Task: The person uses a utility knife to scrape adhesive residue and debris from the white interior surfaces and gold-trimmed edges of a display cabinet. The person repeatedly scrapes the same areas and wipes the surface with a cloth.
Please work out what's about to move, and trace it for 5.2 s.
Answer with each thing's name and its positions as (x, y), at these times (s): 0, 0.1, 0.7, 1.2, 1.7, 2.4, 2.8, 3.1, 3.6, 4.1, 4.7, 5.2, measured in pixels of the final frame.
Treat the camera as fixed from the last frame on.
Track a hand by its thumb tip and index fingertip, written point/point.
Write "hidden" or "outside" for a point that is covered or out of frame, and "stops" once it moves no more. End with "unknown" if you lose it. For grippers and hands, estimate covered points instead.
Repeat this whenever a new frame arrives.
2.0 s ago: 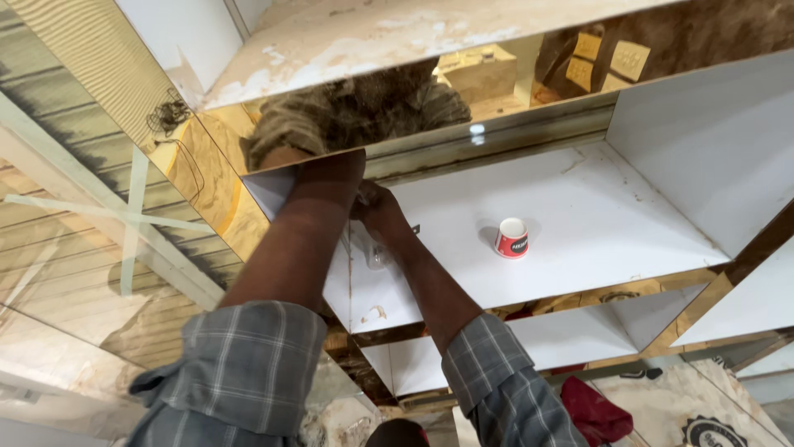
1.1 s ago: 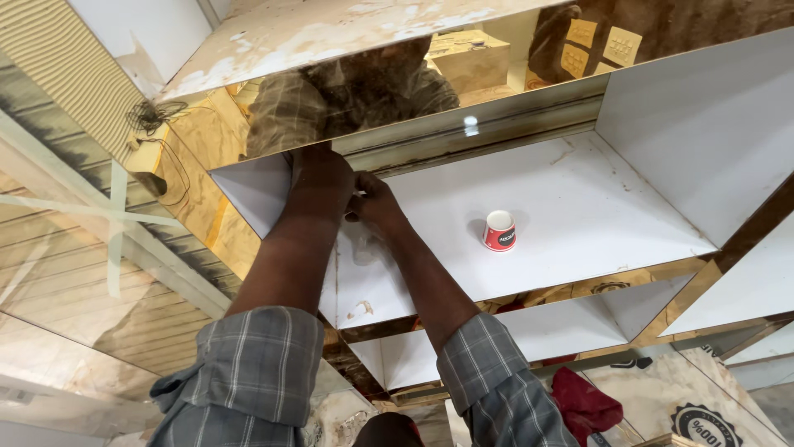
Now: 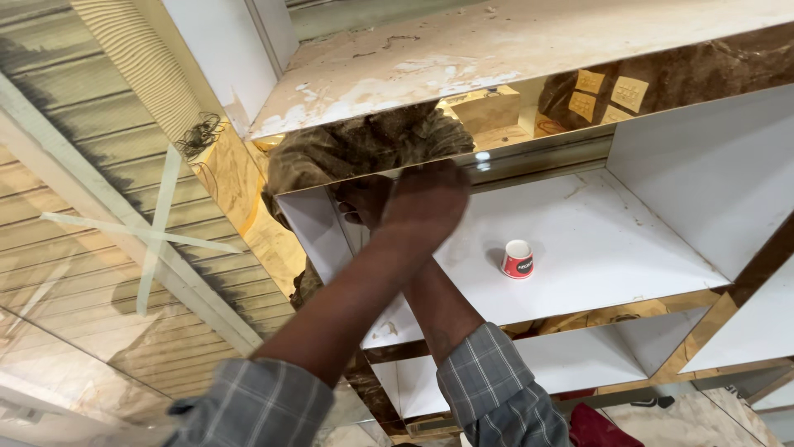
clear plastic film strip: hidden hidden (407, 229) (411, 262) (410, 257) (424, 255) (424, 269) (430, 274) (419, 279) (379, 234) (378, 242) (385, 249)
left hand: (461, 180)/(453, 171) (433, 173)/(425, 170) (351, 250)/(338, 233) (367, 252)/(355, 237) (365, 248)/(356, 228) (376, 240)/(367, 225) (382, 248)/(378, 227) (385, 253)/(383, 229) (381, 254)/(379, 229) (359, 180)/(365, 155) (360, 180)/(362, 162) (363, 185)/(365, 169)
right hand: (345, 185)/(343, 191) (356, 177)/(345, 176) (344, 168)/(353, 136) (342, 174)/(350, 148) (339, 164)/(346, 143) (345, 165)/(352, 148) (349, 164)/(357, 148) (348, 160)/(356, 145) (353, 157)/(360, 146) (362, 197)/(366, 193) (350, 229)/(360, 235) (351, 235)/(355, 238)

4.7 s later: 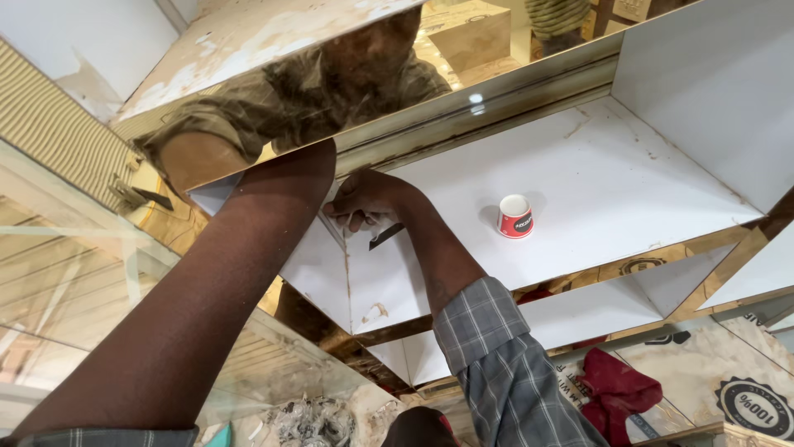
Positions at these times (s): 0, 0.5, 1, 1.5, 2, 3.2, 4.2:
left hand: (328, 154)/(329, 132) (331, 160)/(333, 140) (331, 164)/(331, 148) (334, 170)/(335, 157) (337, 180)/(337, 169) (331, 180)/(332, 173) (341, 191)/(337, 185)
right hand: (330, 211)/(343, 216) (333, 217)/(338, 219) (331, 214)/(335, 215) (338, 220)/(349, 220) (336, 221)/(341, 223) (349, 232)/(353, 222) (339, 216)/(339, 215)

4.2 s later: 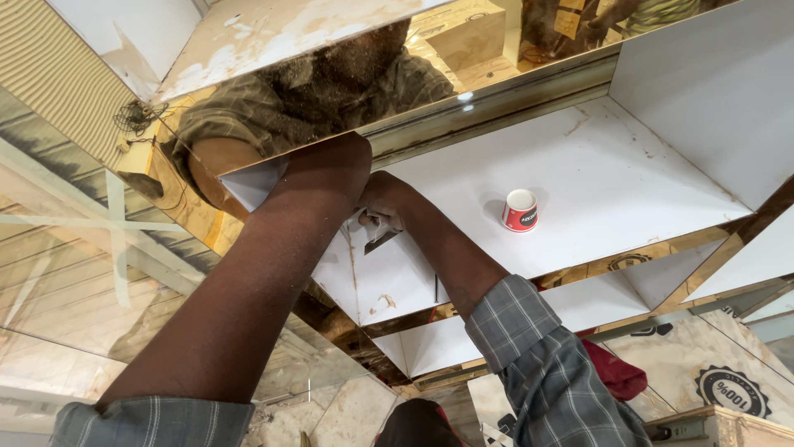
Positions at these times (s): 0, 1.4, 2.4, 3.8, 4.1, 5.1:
clear plastic film strip: (376, 225) (372, 228) (387, 221) (377, 214) (381, 213) (346, 226)
left hand: (354, 178)/(349, 172) (355, 207)/(346, 204) (374, 201)/(366, 201) (346, 248)/(341, 224) (360, 240)/(355, 221) (349, 118)/(344, 89)
right hand: (344, 206)/(344, 205) (363, 201)/(368, 200) (365, 174)/(372, 176) (364, 180)/(368, 185) (364, 175)/(366, 178) (342, 225)/(356, 232)

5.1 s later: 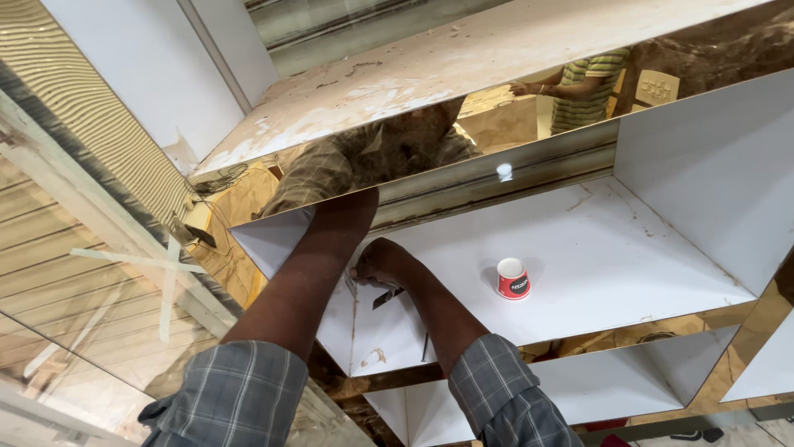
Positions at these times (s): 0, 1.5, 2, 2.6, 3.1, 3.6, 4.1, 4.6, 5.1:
clear plastic film strip: (357, 276) (387, 230) (405, 239) (443, 257) outside outside hidden hidden hidden
left hand: (368, 185)/(367, 161) (374, 218)/(370, 215) (473, 169)/(468, 161) (435, 237)/(424, 209) outside/(324, 408) outside/(195, 439) outside (188, 434)/(143, 424) (295, 416)/(295, 400)
right hand: (355, 275)/(366, 282) (396, 213)/(391, 216) (401, 200)/(399, 188) (436, 239)/(422, 211) outside/(287, 434) outside outside outside (362, 380)/(356, 347)

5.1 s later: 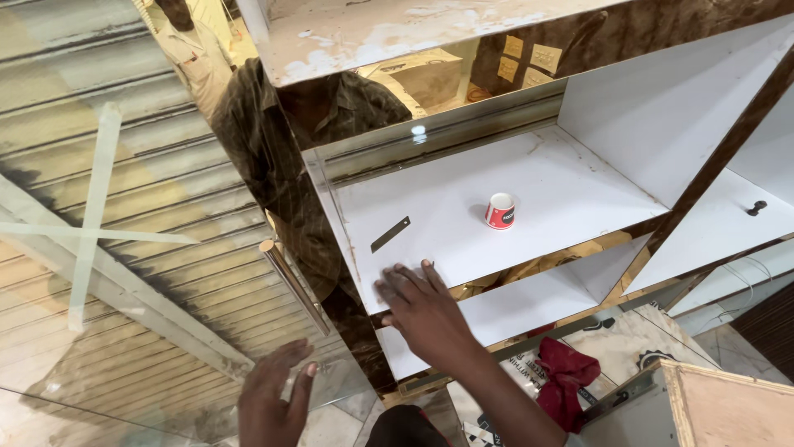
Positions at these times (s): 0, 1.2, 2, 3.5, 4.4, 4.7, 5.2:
utility knife blade: (390, 233) (390, 233) (395, 241) (452, 279) (435, 221) (411, 193) (358, 168)
left hand: (312, 370)/(308, 356) (374, 276)/(306, 257) (355, 270)/(328, 250) (355, 268)/(329, 251) (448, 287)/(431, 266) (436, 264)/(428, 245) (441, 279)/(431, 263)
right hand: (388, 316)/(379, 286) (349, 217)/(346, 208) (395, 250)/(393, 234) (476, 302)/(460, 277) (449, 227)/(442, 227) (389, 198)/(383, 192) (365, 177)/(360, 175)

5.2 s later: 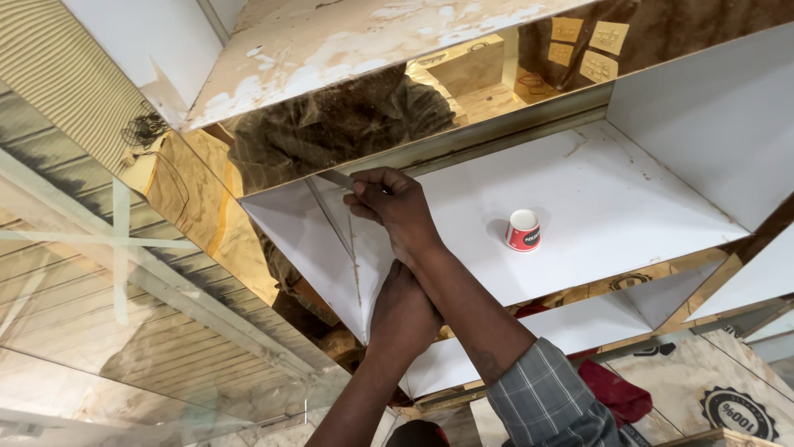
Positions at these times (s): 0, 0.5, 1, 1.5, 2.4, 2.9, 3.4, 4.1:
utility knife blade: (340, 180) (330, 188) (329, 191) (333, 195) (356, 219) (361, 232) (362, 246) (382, 225)
left hand: (444, 300)/(434, 280) (441, 301)/(431, 282) (442, 302)/(432, 282) (444, 301)/(432, 281) (435, 288)/(428, 288) (435, 291)/(432, 283) (432, 296)/(426, 293) (429, 291)/(422, 297)
right hand: (358, 185)/(355, 182) (349, 205)/(350, 194) (350, 209)/(345, 196) (354, 208)/(348, 198) (380, 224)/(375, 224) (386, 235)/(376, 232) (391, 239)/(375, 239) (382, 231)/(372, 226)

